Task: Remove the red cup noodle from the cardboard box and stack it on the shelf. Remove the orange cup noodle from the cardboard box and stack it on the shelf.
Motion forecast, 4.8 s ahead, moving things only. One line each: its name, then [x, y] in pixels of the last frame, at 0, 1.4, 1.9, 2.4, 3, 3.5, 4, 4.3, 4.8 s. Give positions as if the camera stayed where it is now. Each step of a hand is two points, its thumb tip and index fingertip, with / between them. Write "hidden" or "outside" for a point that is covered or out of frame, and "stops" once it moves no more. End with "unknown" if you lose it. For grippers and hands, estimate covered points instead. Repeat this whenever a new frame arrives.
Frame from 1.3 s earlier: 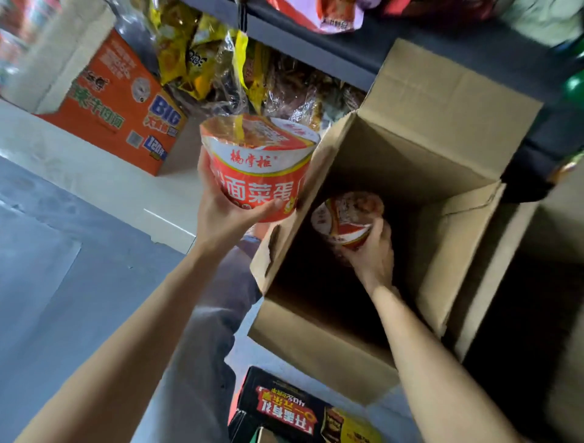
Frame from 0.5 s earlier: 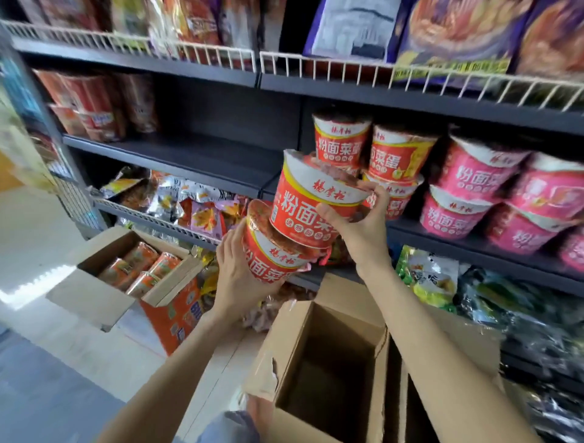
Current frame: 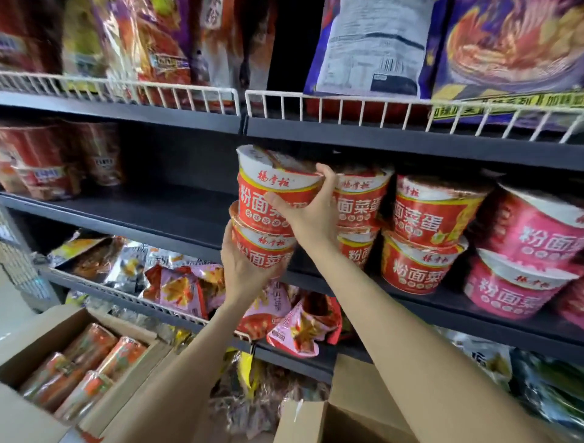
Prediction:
red cup noodle: [263, 242] [280, 223] stops
red cup noodle: [276, 190] [306, 216] hidden hidden hidden hidden hidden hidden hidden
orange cup noodle: [84, 396] [84, 396] [84, 396] [84, 396] [84, 396] [77, 391] [70, 359] [107, 341] [67, 302]
orange cup noodle: [120, 358] [120, 358] [120, 358] [120, 358] [120, 358] [120, 358] [120, 358] [118, 363] [59, 314]
left hand: [291, 258]/[236, 218] [252, 358]/[280, 348] outside outside outside [66, 363]/[65, 344] [86, 353]/[94, 342] [133, 361]/[124, 335] [60, 320]/[68, 301]
right hand: [267, 191]/[314, 164] [374, 366]/[367, 344] outside outside [76, 362]/[88, 356] [73, 381]/[124, 363] [59, 353]/[117, 332] [96, 338]/[148, 322] [49, 297]/[113, 296]

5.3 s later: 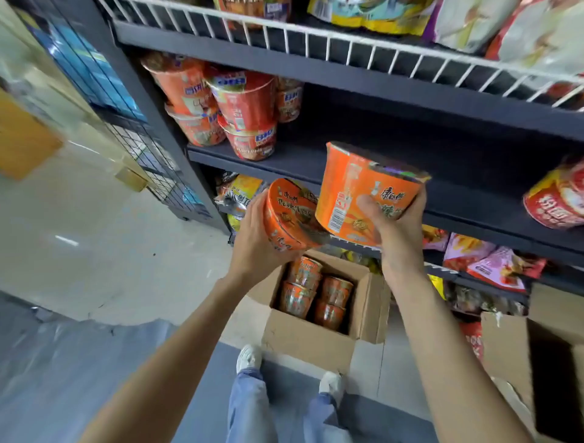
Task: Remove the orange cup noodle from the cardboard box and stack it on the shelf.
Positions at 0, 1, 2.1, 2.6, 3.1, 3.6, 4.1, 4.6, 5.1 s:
orange cup noodle: [367, 196] [319, 113] [329, 82] stops
orange cup noodle: [292, 216] [329, 128] [337, 97] stops
orange cup noodle: [296, 299] [296, 299] [296, 299] [300, 298] [337, 303] [342, 295] [349, 290] [350, 266] [349, 189]
orange cup noodle: [306, 272] [306, 272] [306, 272] [312, 268] [316, 279] [324, 285] [322, 277] [316, 243] [326, 196]
left hand: [309, 250]/[269, 193] [323, 145]/[297, 111] [309, 190]/[311, 176] [314, 276]/[318, 258] [321, 281]/[323, 259] [331, 290]/[322, 261] [326, 284]/[325, 256] [314, 259]/[317, 224] [343, 202]/[327, 161]
right hand: [358, 199]/[399, 172] [314, 137]/[342, 112] [335, 247]/[336, 238] [298, 296]/[325, 276] [326, 297]/[353, 281] [337, 288]/[365, 284] [346, 282]/[389, 286] [357, 260]/[384, 251] [352, 173]/[418, 160]

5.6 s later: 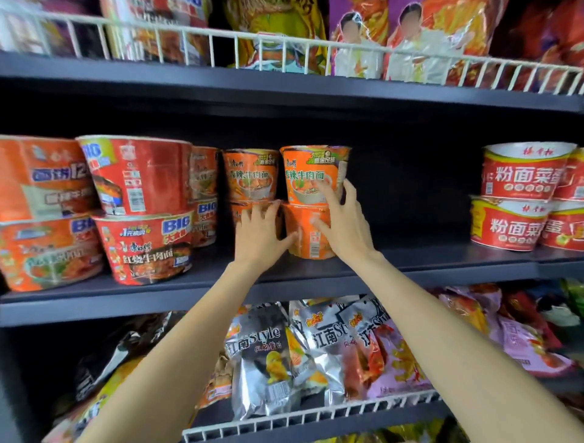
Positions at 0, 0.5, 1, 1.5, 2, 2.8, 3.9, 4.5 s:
orange cup noodle: outside outside outside outside outside [391, 428] [290, 234] [315, 261]
left hand: [296, 229]/[272, 195] [275, 228]/[265, 201] [328, 431]/[331, 415] outside outside outside/[351, 390] [285, 244]/[266, 215] [289, 401]/[292, 388]
right hand: [315, 217]/[318, 179] [303, 218]/[307, 190] [368, 423]/[361, 412] outside outside outside/[411, 381] [307, 243]/[317, 221] [349, 412]/[342, 404]

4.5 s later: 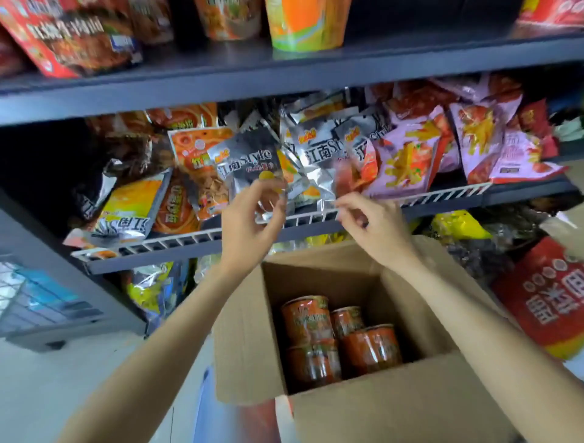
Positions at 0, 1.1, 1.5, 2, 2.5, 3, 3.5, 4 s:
orange cup noodle: [307, 24] [300, 8] [298, 3] [307, 11] [296, 30] stops
orange cup noodle: [308, 320] [355, 261] outside outside hidden hidden hidden hidden
orange cup noodle: [315, 363] [315, 363] [315, 363] [315, 363] [315, 363] [315, 363] [315, 363] [313, 335]
left hand: [281, 196]/[284, 187] [281, 231]/[272, 207] [298, 13]/outside outside [292, 193]/[294, 182] [279, 274]/[273, 284] [289, 284]/[290, 293] [290, 282]/[292, 290]
right hand: [341, 208]/[335, 203] [362, 252]/[385, 213] outside outside [357, 206]/[352, 202] [333, 333]/[336, 310] [329, 376]/[336, 355] [310, 357]/[330, 320]

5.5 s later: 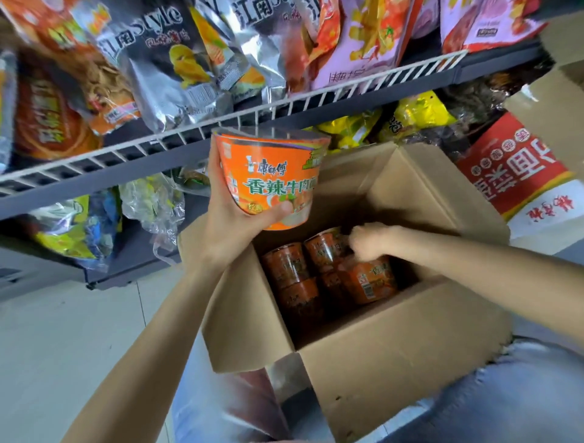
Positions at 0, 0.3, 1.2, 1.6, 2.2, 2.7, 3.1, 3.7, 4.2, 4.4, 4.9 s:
orange cup noodle: [271, 178] [301, 188] [270, 103] outside hidden outside outside outside hidden hidden hidden
orange cup noodle: [369, 277] [367, 277] [463, 106] hidden hidden hidden outside outside stops
orange cup noodle: [286, 264] [286, 264] [286, 264] [286, 264] [286, 264] [286, 264] [286, 264] [286, 264] [286, 264] [316, 249] [312, 241]
left hand: [287, 208]/[224, 147] [311, 231]/[246, 149] [285, 163]/[193, 68] [382, 21]/outside unknown
right hand: [347, 256]/[350, 244] [345, 258]/[348, 254] [535, 72]/[541, 47] unknown

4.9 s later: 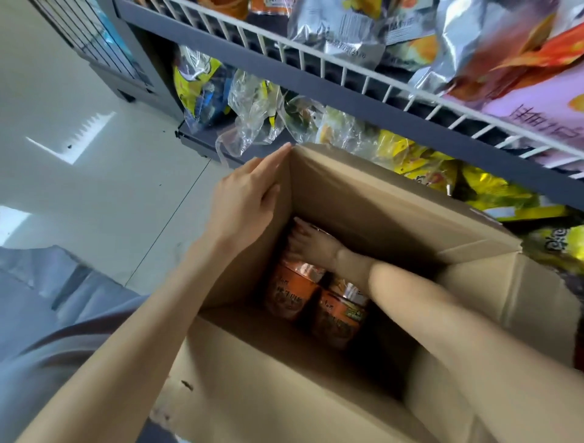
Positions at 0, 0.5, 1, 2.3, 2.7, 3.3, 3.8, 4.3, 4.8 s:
orange cup noodle: [306, 251] [410, 170] hidden hidden hidden hidden hidden hidden hidden
orange cup noodle: [291, 290] [291, 290] [291, 290] [291, 290] [289, 293] [293, 271] [364, 210] hidden hidden
left hand: [271, 182]/[286, 138] [413, 212]/[363, 135] unknown
right hand: [308, 248]/[283, 246] [479, 184]/[432, 184] unknown

